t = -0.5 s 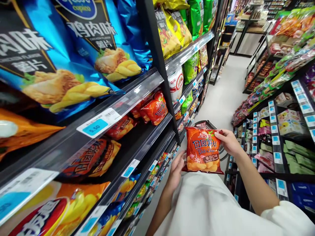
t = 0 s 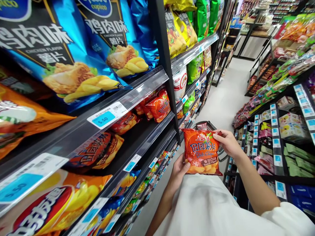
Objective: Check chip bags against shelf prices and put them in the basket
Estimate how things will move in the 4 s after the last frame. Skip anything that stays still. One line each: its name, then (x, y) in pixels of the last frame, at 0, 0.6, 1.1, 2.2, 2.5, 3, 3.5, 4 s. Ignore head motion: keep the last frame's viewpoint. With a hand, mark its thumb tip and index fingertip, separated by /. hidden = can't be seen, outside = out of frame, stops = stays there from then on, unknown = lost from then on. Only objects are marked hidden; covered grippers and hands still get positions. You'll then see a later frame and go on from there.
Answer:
right hand: (213, 135)/(211, 133) (212, 133)/(211, 132) (208, 133)/(208, 132) (206, 135)/(205, 135) (206, 135)/(205, 135) (207, 135)/(206, 134) (208, 135)/(206, 135) (208, 133)/(206, 131)

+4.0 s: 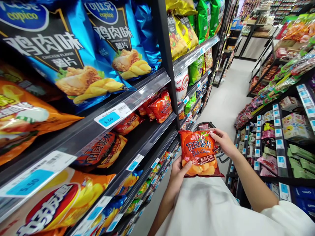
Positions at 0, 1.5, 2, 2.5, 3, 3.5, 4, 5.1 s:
red-orange tomato chip bag: (199, 153) (187, 147) (187, 147) (181, 145) (181, 152) (173, 161) (166, 166) (166, 171)
left hand: (192, 161)/(191, 155) (182, 156)/(182, 151) (181, 155)/(181, 151) (183, 158)/(174, 149) (141, 169)/(131, 167) (100, 216)/(71, 232) (99, 226)/outside (101, 226)/outside
right hand: (209, 133)/(207, 131) (200, 152)/(199, 143) (198, 151)/(198, 143) (188, 155)/(191, 141) (187, 158)/(191, 147) (178, 167)/(182, 156) (171, 171)/(175, 158) (171, 174)/(174, 161)

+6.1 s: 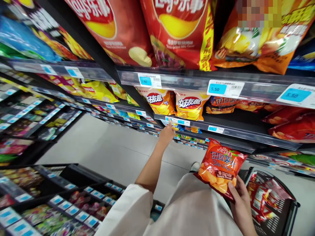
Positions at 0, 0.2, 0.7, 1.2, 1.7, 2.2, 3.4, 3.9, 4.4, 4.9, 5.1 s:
red-orange tomato chip bag: (220, 168) (216, 169) (199, 153) (187, 147) (185, 149) stops
left hand: (172, 130)/(169, 118) (171, 131)/(169, 119) (171, 131)/(169, 117) (168, 129)/(170, 120) (167, 130)/(171, 117) (169, 129)/(171, 119) (173, 130)/(175, 119) (172, 130)/(175, 120) stops
right hand: (230, 181)/(232, 174) (227, 180)/(227, 172) (204, 162)/(209, 160) (189, 154)/(196, 155) (186, 157)/(194, 157) (186, 160)/(195, 160) stops

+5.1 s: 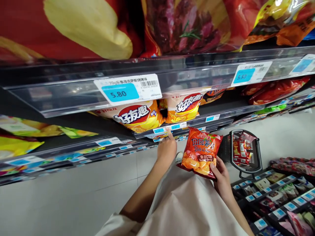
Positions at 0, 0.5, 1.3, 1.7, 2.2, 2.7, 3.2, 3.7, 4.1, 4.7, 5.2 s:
red-orange tomato chip bag: (200, 153) (206, 152) (205, 152) (205, 152) (205, 152) (205, 151) (205, 152) (205, 152) (206, 152) (229, 151) (245, 146)
left hand: (171, 142)/(166, 129) (183, 140)/(175, 127) (181, 140)/(175, 127) (181, 140)/(175, 127) (180, 140)/(175, 127) (180, 141)/(175, 127) (181, 140)/(175, 127) (180, 140)/(175, 128) (182, 141)/(175, 128) (209, 136)/(208, 123) (220, 130)/(213, 119)
right hand: (212, 163)/(212, 155) (217, 165)/(218, 157) (217, 164)/(217, 156) (216, 163)/(217, 156) (216, 163)/(217, 156) (216, 162)/(216, 155) (216, 163)/(217, 155) (217, 164)/(217, 156) (218, 164)/(218, 156) (239, 164)/(238, 160) (261, 158)/(254, 152)

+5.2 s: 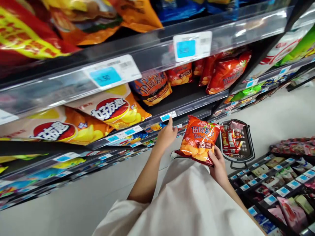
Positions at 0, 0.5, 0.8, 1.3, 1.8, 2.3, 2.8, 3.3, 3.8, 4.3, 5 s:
red-orange tomato chip bag: (198, 140) (202, 134) (196, 132) (202, 134) (212, 130) (213, 129) (213, 129) (213, 130) (214, 130) (228, 133) (229, 134)
left hand: (177, 127)/(171, 117) (203, 138)/(199, 136) (198, 137)/(194, 133) (203, 138)/(200, 136) (179, 127)/(170, 118) (176, 126)/(165, 115) (176, 127)/(166, 116) (175, 128)/(166, 116) (181, 127)/(177, 118) (204, 117)/(201, 103) (238, 140)/(227, 127)
right hand: (209, 150)/(211, 144) (229, 141)/(219, 135) (216, 146)/(211, 137) (219, 148)/(215, 141) (226, 144)/(225, 141) (227, 141)/(225, 138) (228, 141)/(225, 138) (228, 143)/(225, 139) (230, 145)/(227, 141) (246, 149)/(241, 146) (247, 152)/(243, 143)

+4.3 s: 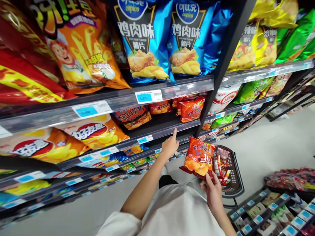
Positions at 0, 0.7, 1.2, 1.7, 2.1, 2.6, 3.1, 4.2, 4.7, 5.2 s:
red-orange tomato chip bag: (199, 157) (199, 159) (168, 130) (163, 109) (162, 110) (164, 112) (167, 114) (173, 114) stops
red, white and yellow snack bag: (218, 168) (218, 168) (218, 168) (218, 168) (218, 168) (218, 168) (218, 168) (218, 168) (215, 166) (219, 160)
left hand: (176, 141)/(175, 128) (198, 164)/(193, 151) (169, 136)/(162, 129) (163, 113)/(151, 106) (163, 114)/(151, 109) (169, 119)/(164, 104) (164, 117)/(165, 107) unknown
right hand: (206, 174)/(207, 171) (206, 176)/(209, 168) (205, 176)/(208, 164) (206, 178)/(207, 169) (208, 178)/(207, 170) (204, 180)/(202, 173) (193, 171)/(191, 167) unknown

